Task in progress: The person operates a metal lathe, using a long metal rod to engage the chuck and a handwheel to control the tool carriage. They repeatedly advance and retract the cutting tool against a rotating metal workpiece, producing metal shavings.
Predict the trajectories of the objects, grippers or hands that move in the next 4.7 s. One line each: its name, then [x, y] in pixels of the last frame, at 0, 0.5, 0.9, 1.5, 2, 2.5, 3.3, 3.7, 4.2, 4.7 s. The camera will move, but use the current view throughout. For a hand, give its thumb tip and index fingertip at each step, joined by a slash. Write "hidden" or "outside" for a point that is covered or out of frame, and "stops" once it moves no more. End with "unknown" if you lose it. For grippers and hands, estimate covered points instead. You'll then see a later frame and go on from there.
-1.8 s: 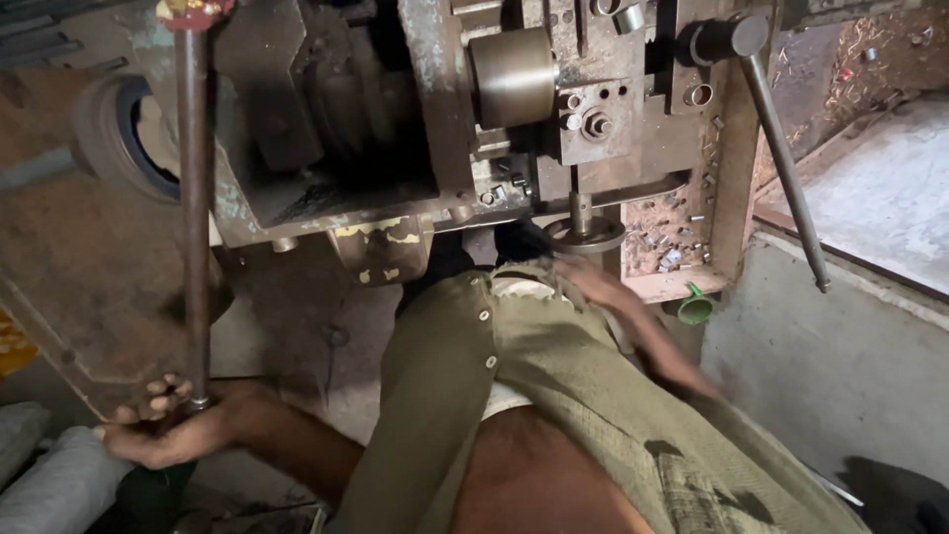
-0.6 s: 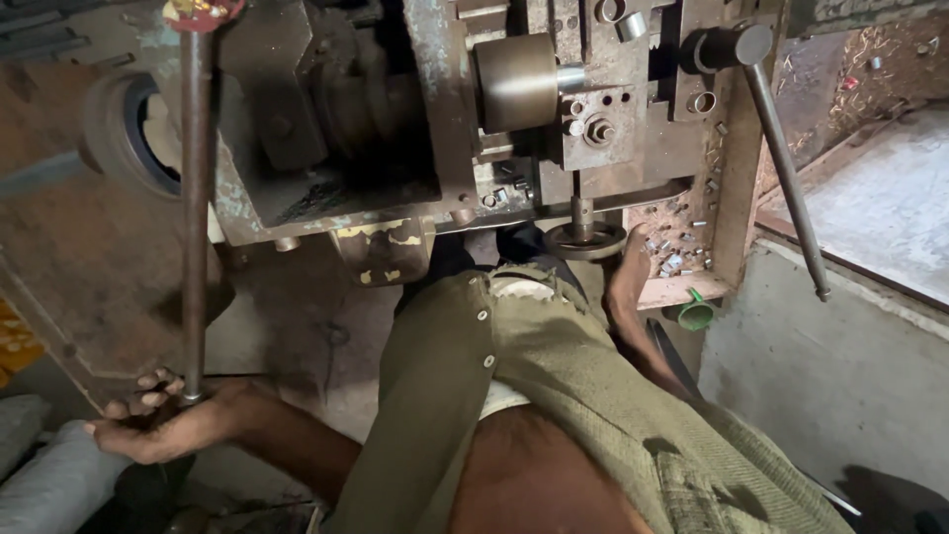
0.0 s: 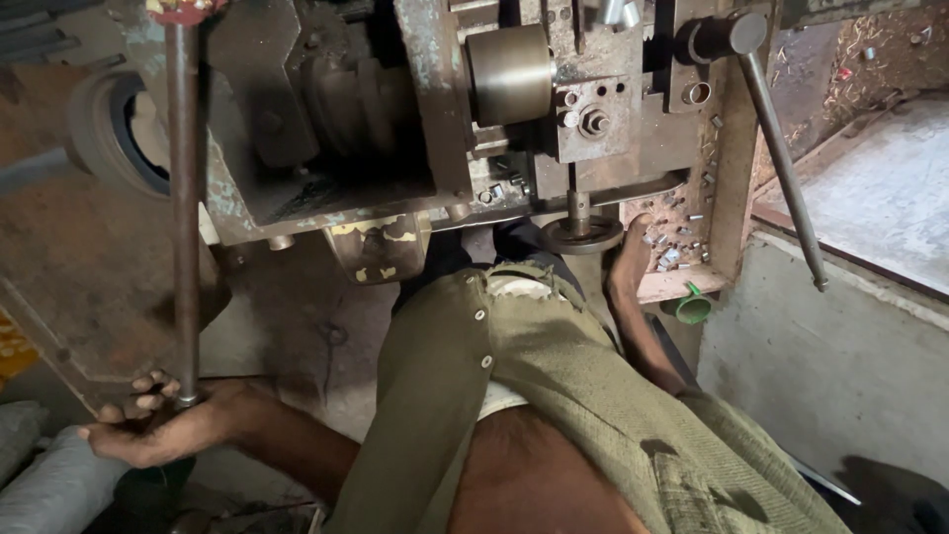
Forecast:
long metal lever rod: [185, 212] [191, 212] [209, 210] [189, 209] [186, 208] [185, 205] [202, 205] [188, 208] stops
left hand: [104, 455]/[134, 405] [108, 449]/[121, 404] [128, 435]/[158, 406] [83, 433]/[121, 400] [88, 436]/[131, 403] [93, 440]/[124, 398] [117, 429]/[146, 398] [87, 434]/[118, 401] [87, 439]/[129, 404] [92, 437]/[118, 403]
right hand: [644, 219]/[622, 252] [595, 244]/[584, 248] [561, 241]/[562, 241] [564, 247]/[561, 250] [646, 220]/[608, 227] [642, 215]/[617, 248] [562, 246]/[548, 238] [572, 262]/[567, 266] [606, 237]/[584, 245] [649, 226]/[619, 254]

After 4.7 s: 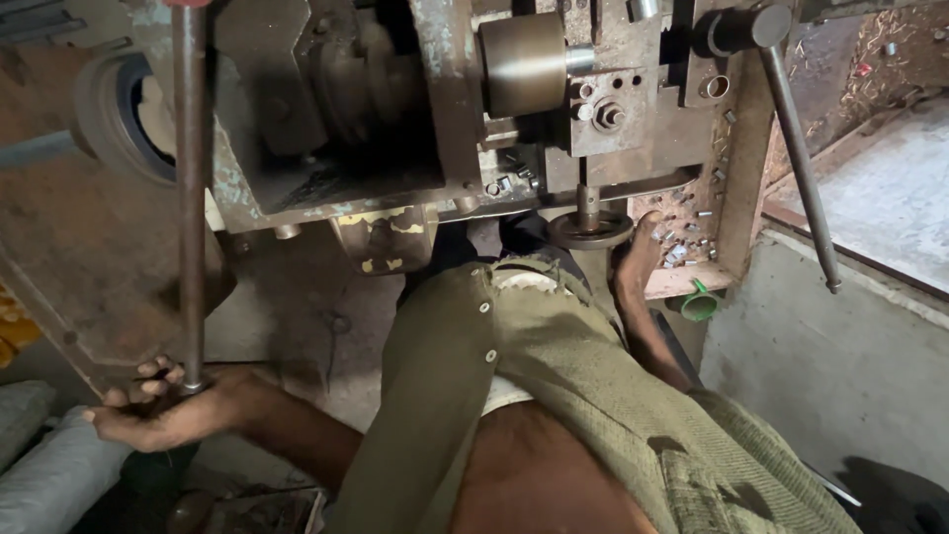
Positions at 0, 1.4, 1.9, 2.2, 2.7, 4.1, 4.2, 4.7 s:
right hand: [656, 219]/[624, 247] [557, 252]/[556, 240] [573, 250]/[572, 248] [650, 221]/[619, 232] [660, 214]/[633, 245] [587, 255]/[581, 255] [606, 248]/[598, 249] [645, 223]/[613, 224]

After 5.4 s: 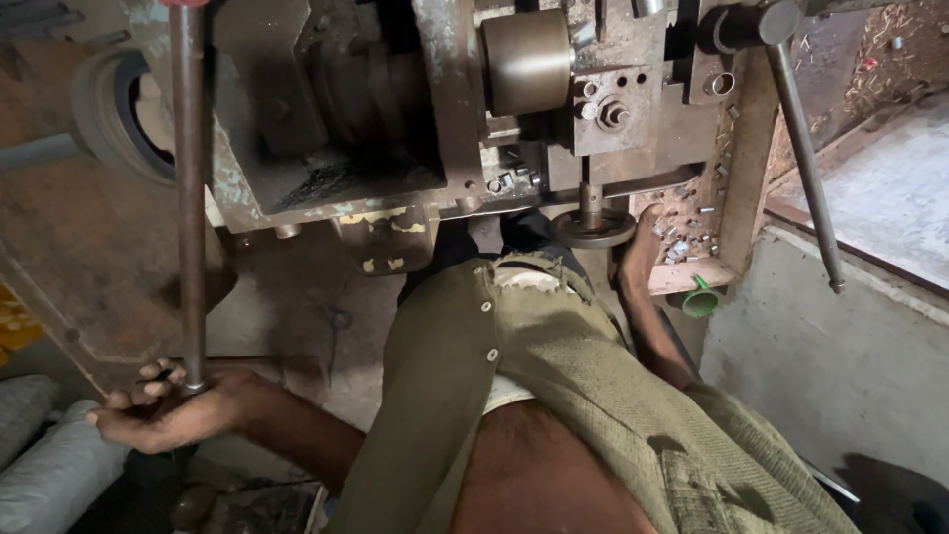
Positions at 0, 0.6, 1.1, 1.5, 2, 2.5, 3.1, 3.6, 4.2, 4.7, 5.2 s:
long metal lever rod: [190, 199] [194, 196] [204, 201] [238, 206] [252, 208] [235, 205] [196, 211] [197, 213] [197, 206] [195, 198] [228, 193]
left hand: [102, 435]/[113, 389] [107, 429]/[122, 385] [128, 432]/[155, 390] [241, 357]/[179, 403] [266, 366]/[209, 395] [225, 361]/[178, 400] [100, 434]/[143, 398] [110, 440]/[144, 398] [101, 427]/[139, 396] [104, 426]/[132, 389] [172, 411]/[189, 389]
right hand: [653, 210]/[631, 237] [614, 245]/[603, 243] [565, 241]/[560, 228] [573, 240]/[565, 221] [575, 227]/[560, 222] [577, 219]/[565, 214] [568, 243]/[570, 233] [657, 221]/[626, 249] [661, 215]/[632, 239] [576, 229]/[587, 218] [580, 232]/[570, 220]

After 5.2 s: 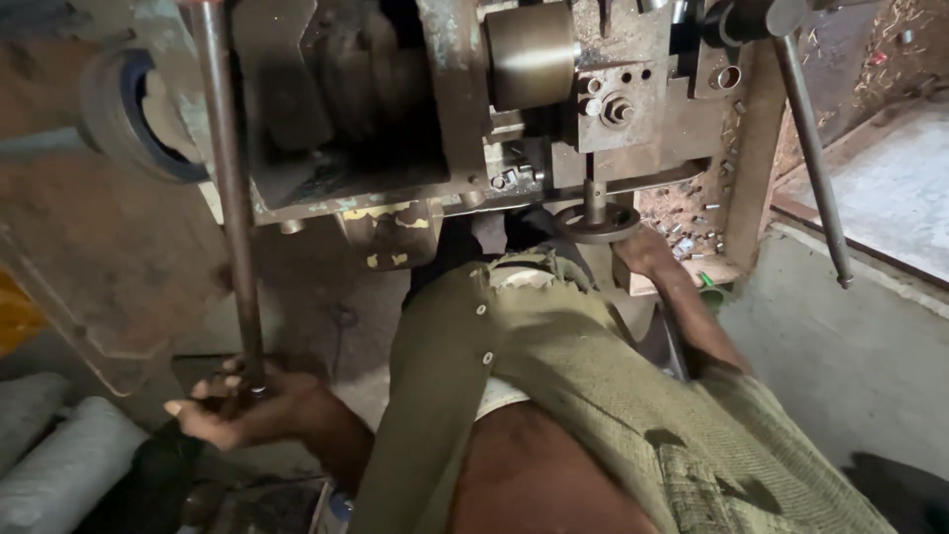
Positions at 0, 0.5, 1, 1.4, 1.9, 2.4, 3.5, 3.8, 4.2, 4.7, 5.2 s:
long metal lever rod: [233, 197] [232, 214] [203, 210] [205, 213] [205, 210] [202, 209] [210, 198] [223, 197] [223, 199] [221, 197] [230, 196]
left hand: [180, 411]/[198, 390] [170, 422]/[184, 399] [119, 437]/[158, 398] [122, 433]/[151, 392] [127, 440]/[146, 394] [138, 447]/[144, 391] [129, 422]/[148, 374] [127, 404]/[170, 379] [129, 413]/[167, 378] [124, 410]/[164, 378] [131, 406]/[168, 374]
right hand: [584, 229]/[574, 218] [577, 222]/[574, 211] [589, 240]/[588, 231] [653, 221]/[620, 228] [661, 215]/[639, 245] [554, 236]/[571, 224] [603, 232]/[599, 226] [628, 218]/[606, 231] [671, 205]/[629, 226] [673, 198]/[641, 219] [569, 223]/[565, 219]

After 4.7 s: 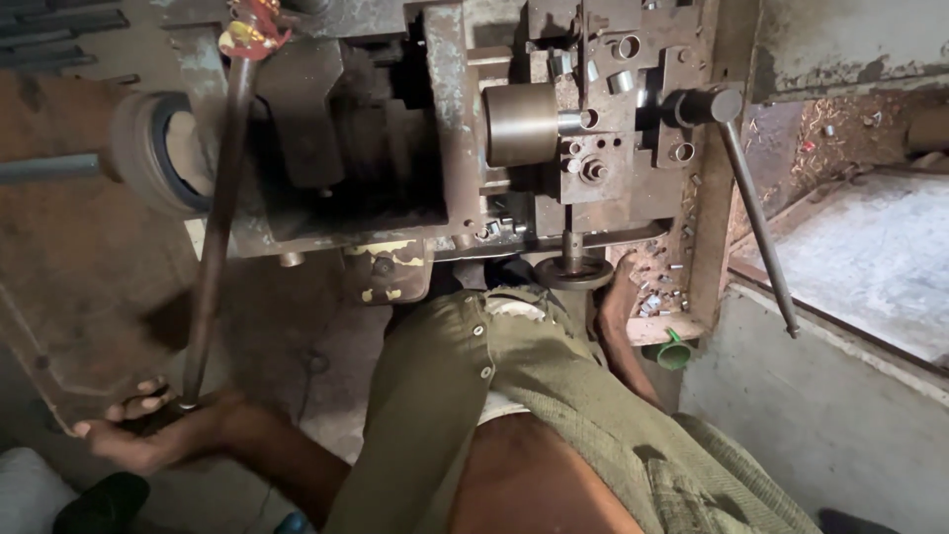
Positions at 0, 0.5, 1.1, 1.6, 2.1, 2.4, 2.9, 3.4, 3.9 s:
long metal lever rod: [216, 233] [227, 232] [243, 238] [219, 231] [212, 231] [207, 223] [213, 225] [211, 231] [238, 236]
left hand: [83, 445]/[131, 413] [94, 440]/[137, 408] [148, 430]/[135, 431] [82, 441]/[133, 415] [83, 441]/[127, 408] [84, 436]/[124, 400] [90, 439]/[92, 409] [82, 443]/[131, 417] [131, 451]/[183, 424]
right hand: [631, 256]/[604, 274] [541, 275]/[537, 271] [557, 278]/[558, 272] [578, 299]/[570, 290] [605, 275]/[581, 282] [625, 261]/[592, 275] [625, 257]/[597, 282] [581, 278]/[576, 281] [553, 276]/[541, 265]

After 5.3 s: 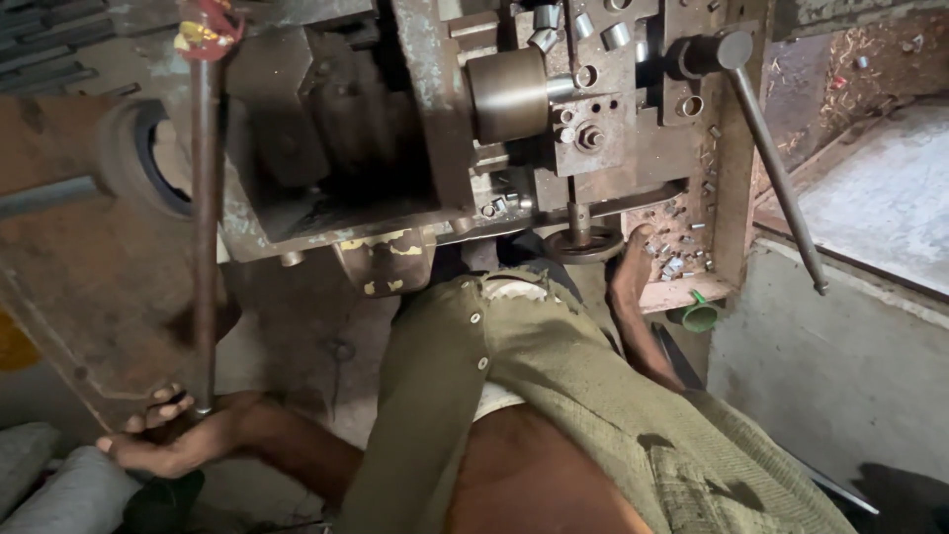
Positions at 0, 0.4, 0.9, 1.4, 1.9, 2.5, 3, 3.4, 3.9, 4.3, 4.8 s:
left hand: [110, 460]/[153, 418] [113, 464]/[158, 422] [115, 456]/[165, 422] [113, 457]/[158, 423] [94, 454]/[146, 424] [100, 463]/[142, 419] [97, 455]/[142, 419] [112, 458]/[123, 412] [132, 457]/[175, 421] [106, 458]/[131, 412] [112, 468]/[150, 420]
right hand: [644, 229]/[627, 265] [612, 234]/[593, 263] [584, 266]/[577, 272] [547, 252]/[545, 251] [549, 265]/[548, 266] [630, 229]/[614, 265] [593, 242]/[585, 271] [601, 255]/[590, 258] [561, 251]/[555, 245] [584, 253]/[588, 246] [629, 234]/[601, 252]

